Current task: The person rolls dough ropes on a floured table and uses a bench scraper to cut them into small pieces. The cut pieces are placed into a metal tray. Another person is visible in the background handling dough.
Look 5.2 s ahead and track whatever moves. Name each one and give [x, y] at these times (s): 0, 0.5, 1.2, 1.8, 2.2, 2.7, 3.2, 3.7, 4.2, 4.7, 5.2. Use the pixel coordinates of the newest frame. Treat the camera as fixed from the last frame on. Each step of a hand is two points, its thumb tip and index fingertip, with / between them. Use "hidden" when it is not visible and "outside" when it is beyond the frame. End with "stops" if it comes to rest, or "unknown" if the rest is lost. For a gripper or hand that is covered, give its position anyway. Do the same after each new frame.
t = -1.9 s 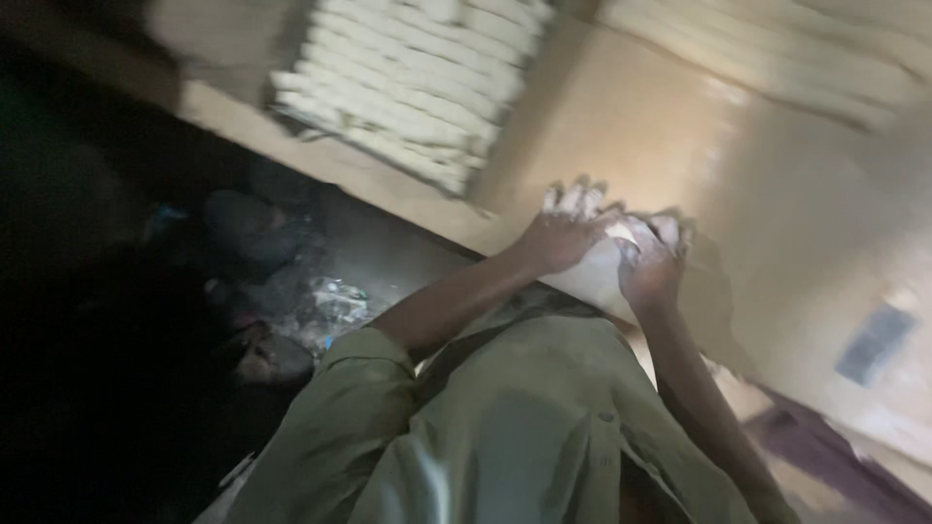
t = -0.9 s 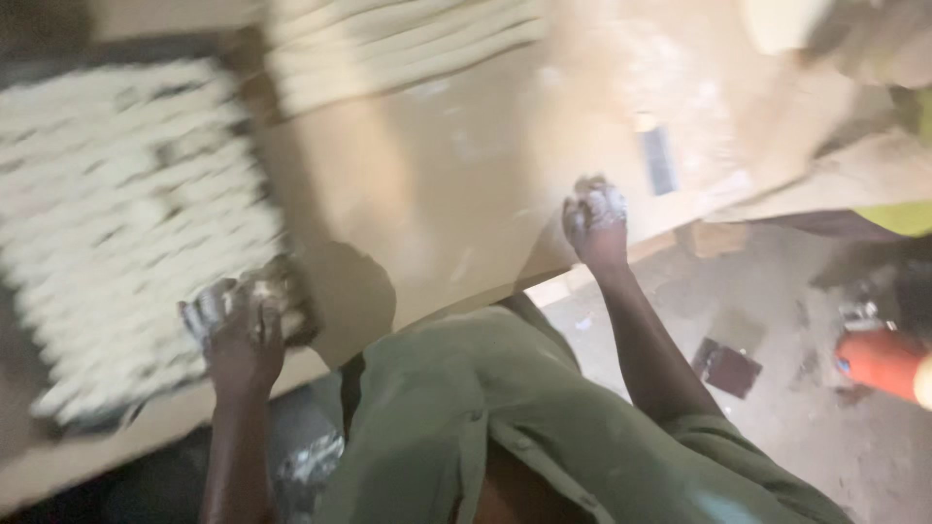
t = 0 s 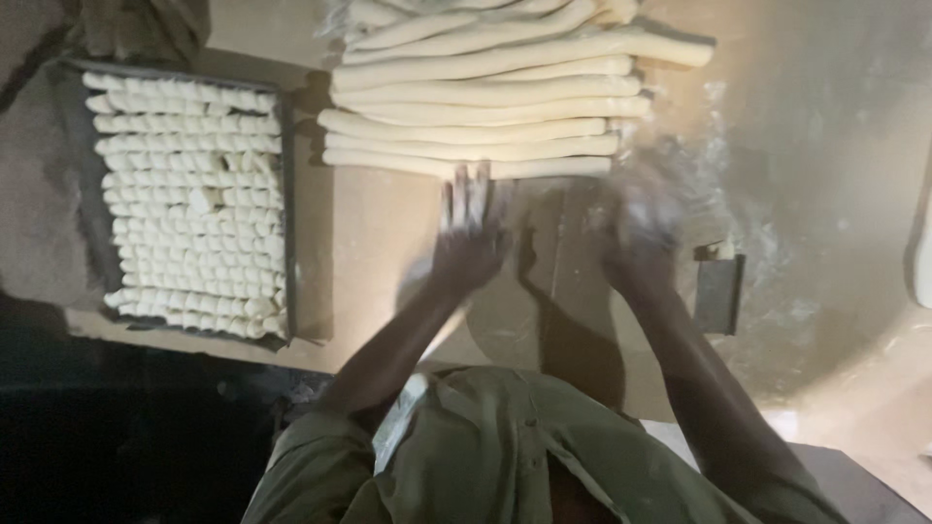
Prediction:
dough rope: [466, 167] [470, 146] [452, 175] [433, 164] [461, 219] [459, 233] [465, 164] [528, 290] [501, 199] [497, 322] [522, 270]
left hand: [507, 229]/[503, 178] [494, 159]/[485, 107] [485, 165]/[467, 117] [436, 181]/[422, 131] [450, 249]/[434, 209] [428, 266]/[403, 225] [469, 145]/[457, 93] [467, 314]/[460, 273] [483, 149]/[457, 114] [483, 336]/[469, 294] [468, 252]/[465, 208]
right hand: [601, 218]/[612, 185] [586, 168]/[596, 137] [585, 229]/[601, 191] [536, 202]/[546, 168] [567, 269]/[586, 229] outside outside [532, 341]/[543, 290] [520, 144]/[540, 103] [478, 355]/[481, 311] [546, 238]/[562, 200]

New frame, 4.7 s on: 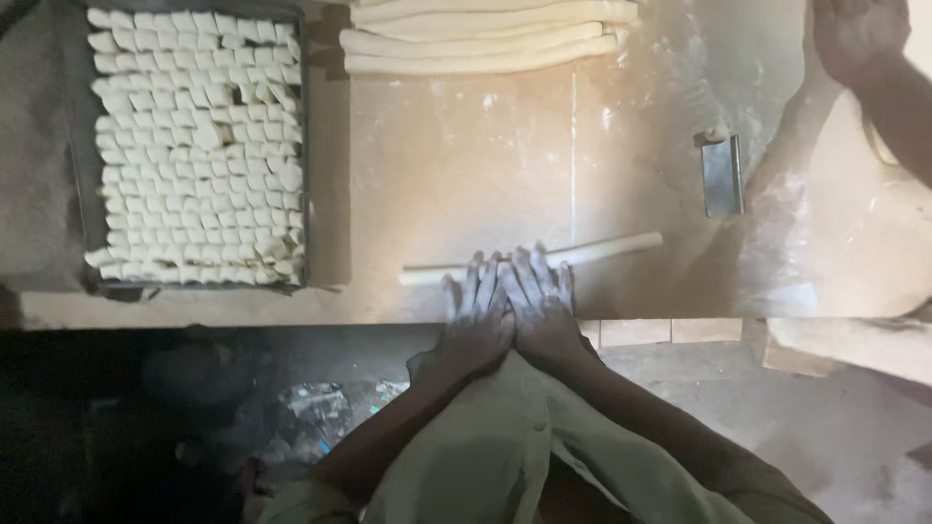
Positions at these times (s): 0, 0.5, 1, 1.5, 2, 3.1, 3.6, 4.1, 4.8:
metal bench scraper: [722, 178] [722, 178] [722, 178] [722, 178] [722, 178] [722, 178] [739, 181] [503, 308] [452, 283]
dough rope: [532, 261] [557, 207] [561, 195] [549, 239] [569, 192] [537, 223] [537, 261] [580, 259] [580, 269]
left hand: [512, 282]/[499, 240] [499, 197]/[498, 153] [475, 165]/[454, 128] [463, 265]/[434, 228] [535, 142]/[524, 100] [422, 229]/[404, 188] [486, 276]/[482, 238] [443, 254]/[437, 233] [470, 263]/[468, 235]
right hand: [507, 301]/[509, 257] [571, 185]/[587, 147] [609, 168]/[629, 138] [606, 265]/[631, 229] [635, 150]/[656, 126] [626, 237]/[648, 195] [658, 250]/[667, 233] [547, 279]/[548, 249] [503, 268]/[509, 224]

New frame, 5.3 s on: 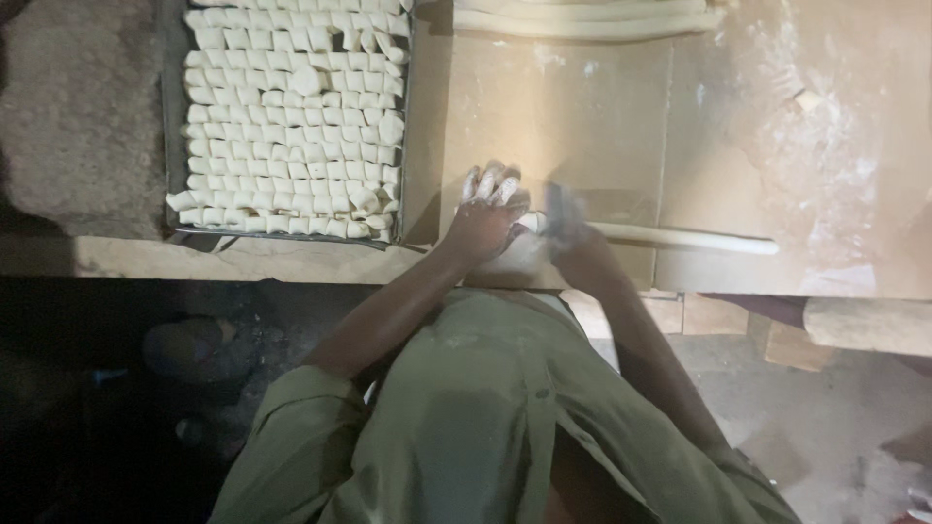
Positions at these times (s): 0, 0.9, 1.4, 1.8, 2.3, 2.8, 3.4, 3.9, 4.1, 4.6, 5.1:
metal bench scraper: [556, 215] [600, 221] [613, 225] [636, 222] [652, 231] [682, 227] [680, 205] [751, 175] [706, 136] stops
dough rope: [615, 231] [570, 226] [545, 224] [519, 220] [490, 220] [485, 219] [479, 224] [540, 217] [508, 206] [508, 181] [340, 171]
left hand: [524, 232]/[525, 203] [553, 239]/[557, 204] [564, 239]/[567, 205] [572, 241]/[577, 207] [588, 241]/[596, 206] [613, 243]/[625, 209] [628, 248]/[634, 220] [456, 178]/[450, 145] [431, 207]/[421, 160] [488, 191]/[491, 160] [324, 181]/[323, 149]
right hand: [558, 239]/[561, 207] [591, 241]/[598, 212] [599, 254]/[605, 236] [612, 255]/[626, 222] [624, 257]/[637, 244] [643, 256]/[658, 236] [646, 229]/[666, 218] [707, 184]/[750, 194] [580, 194]/[611, 180] [524, 193]/[531, 167] [367, 194]/[371, 153]

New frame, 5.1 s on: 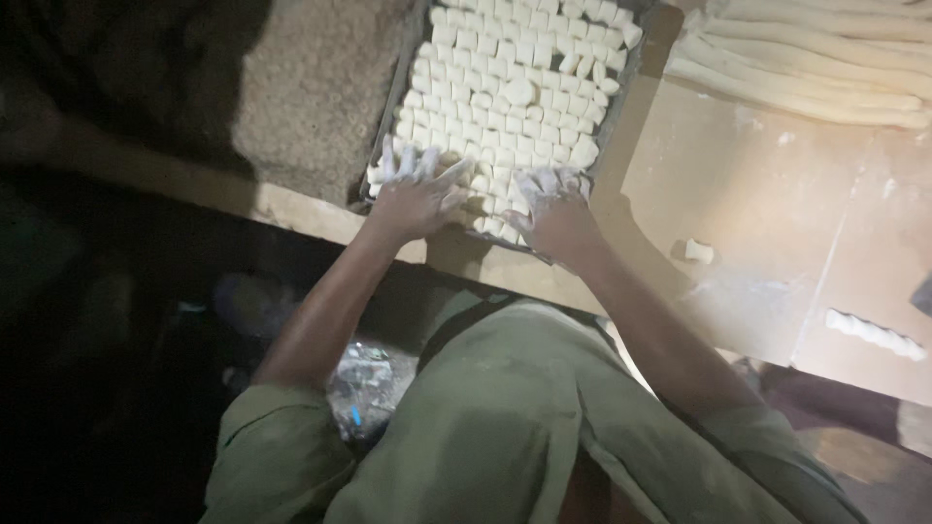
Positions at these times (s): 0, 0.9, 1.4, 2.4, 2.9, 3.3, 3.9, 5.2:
dough rope: [798, 105] [798, 105] [798, 105] [798, 105] [798, 105] [798, 105] [798, 105] [760, 99]
short row of cut dough pieces: [874, 335] [874, 335] [803, 306] [687, 293] [677, 304] [591, 281] hidden hidden
left hand: [466, 196]/[470, 162] [594, 251]/[615, 216] [679, 299]/[719, 263] [608, 267]/[632, 232] [622, 274]/[632, 242] [463, 187]/[457, 157] [642, 207]/[654, 162] [716, 140]/[734, 98]
right hand: [505, 221]/[517, 180] [649, 327]/[649, 318] [747, 303]/[750, 284] [672, 276]/[671, 253] [650, 265]/[644, 248] [588, 279]/[569, 259] [795, 297]/[853, 301] [772, 198]/[765, 184]

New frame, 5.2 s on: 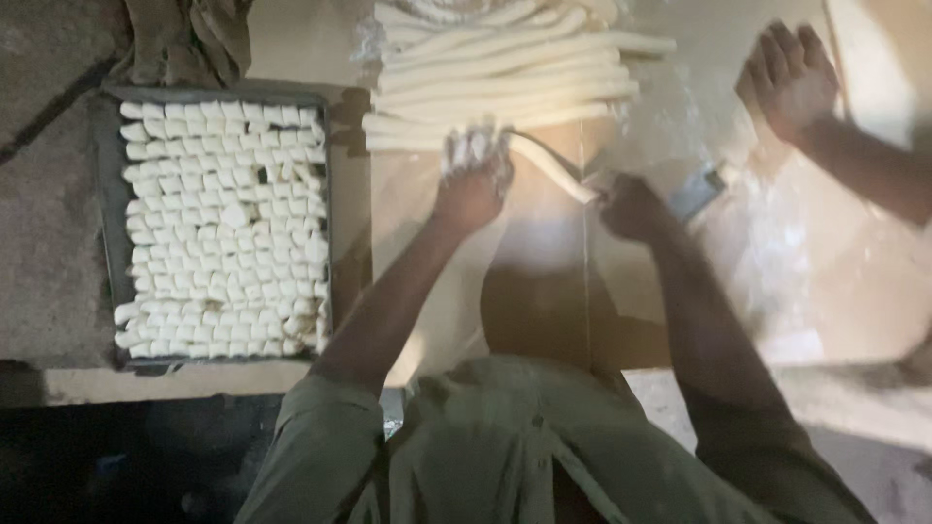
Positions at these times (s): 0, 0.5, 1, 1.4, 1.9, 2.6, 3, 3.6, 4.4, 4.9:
metal bench scraper: [695, 195] [695, 195] [695, 195] [695, 195] [695, 195] [695, 195] [695, 195] [695, 195] [695, 195] [677, 207]
dough rope: [488, 141] [493, 197] [494, 261] [492, 250] [520, 301] [482, 251] [516, 286] [546, 295] [507, 292] [523, 243]
left hand: [509, 170]/[507, 130] [465, 215]/[463, 172] [486, 297]/[487, 271] [521, 204]/[517, 164] [481, 350]/[487, 308] [515, 254]/[505, 207] [508, 294]/[503, 253] [478, 328]/[480, 293] [414, 316]/[393, 280] [500, 210]/[491, 170]
right hand: [602, 196]/[595, 183] [585, 242]/[591, 216] outside [492, 50]/outside [548, 359]/[549, 318] [551, 229]/[563, 191] [509, 286]/[522, 251] [586, 318]/[590, 285] [533, 326]/[550, 283] [605, 211]/[637, 176]

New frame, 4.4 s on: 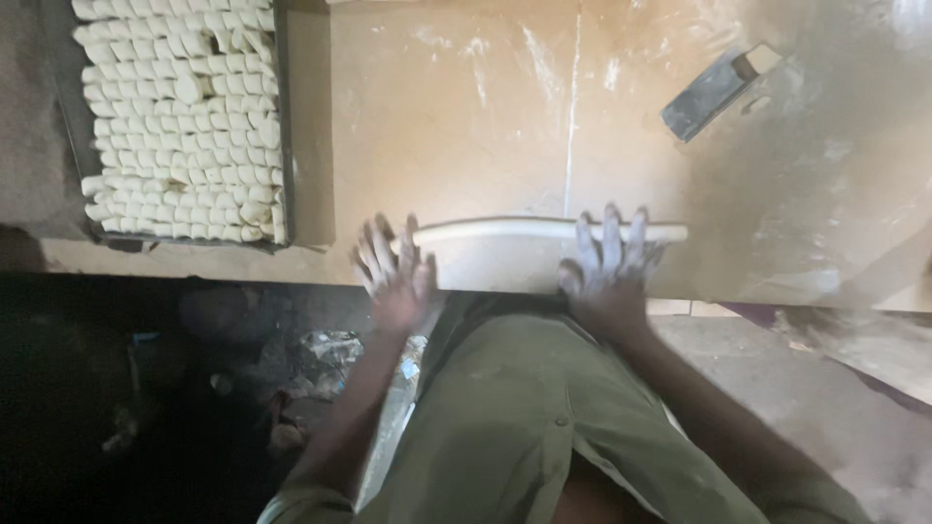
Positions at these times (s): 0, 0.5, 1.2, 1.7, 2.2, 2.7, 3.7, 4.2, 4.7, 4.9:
metal bench scraper: [709, 95] [751, 112] [788, 32] [788, 32] [742, 51] [561, 250] [456, 238] [488, 250] [542, 239] [550, 243]
dough rope: [533, 227] [553, 174] [558, 188] [519, 231] [506, 245] [578, 236] [580, 230] [575, 231] [554, 221] [547, 223]
left hand: [433, 251]/[410, 212] [529, 136]/[520, 88] [457, 159]/[436, 119] [419, 243]/[397, 201] [483, 269]/[482, 226] [434, 227]/[438, 202] [477, 241]/[473, 208] [502, 243]/[502, 209] [527, 238]/[529, 205] [538, 239]/[540, 201]
right hand: [559, 264]/[581, 218] [649, 137]/[692, 92] [670, 156]/[702, 124] [621, 259]/[653, 214] [722, 59]/[785, 46] [582, 240]/[589, 240] [513, 249]/[516, 198] [538, 249]/[531, 204] [571, 242]/[580, 211] [570, 245]/[578, 232]

